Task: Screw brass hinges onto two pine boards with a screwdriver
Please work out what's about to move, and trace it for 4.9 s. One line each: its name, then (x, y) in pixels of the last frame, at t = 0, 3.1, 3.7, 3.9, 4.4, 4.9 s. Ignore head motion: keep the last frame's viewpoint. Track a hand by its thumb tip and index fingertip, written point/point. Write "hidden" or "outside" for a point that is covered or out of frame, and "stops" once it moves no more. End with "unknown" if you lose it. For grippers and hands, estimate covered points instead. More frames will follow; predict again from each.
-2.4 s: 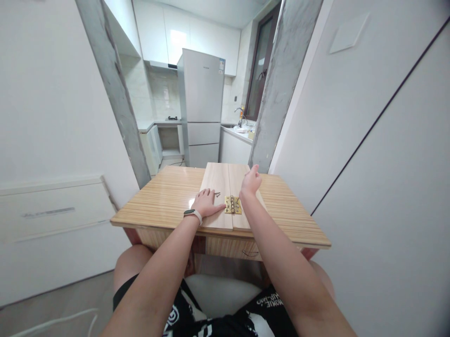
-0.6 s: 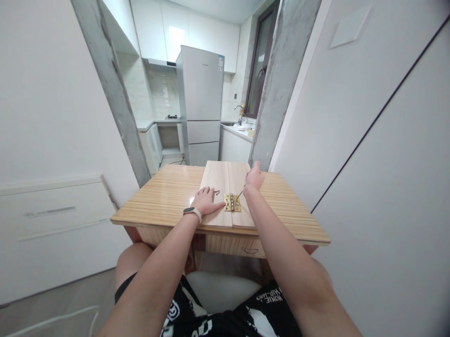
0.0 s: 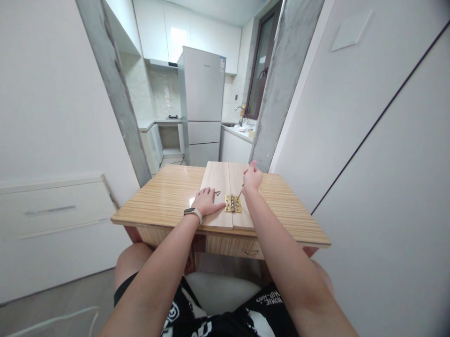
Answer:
right hand: (254, 159)/(248, 173) (244, 159)/(246, 174) (263, 162)/(255, 175) (257, 160)/(251, 174) (247, 162)/(244, 174) (244, 176)/(252, 181)

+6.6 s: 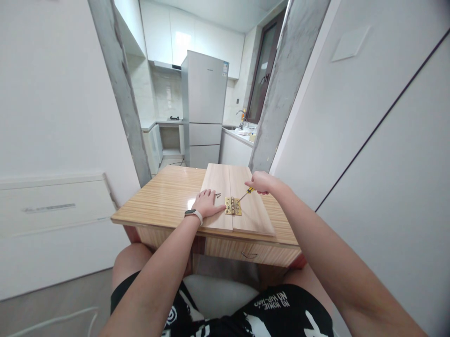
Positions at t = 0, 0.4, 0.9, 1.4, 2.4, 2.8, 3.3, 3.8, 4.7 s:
right hand: (244, 184)/(254, 191) (246, 190)/(247, 187) (244, 180)/(254, 189) (245, 186)/(247, 182) stops

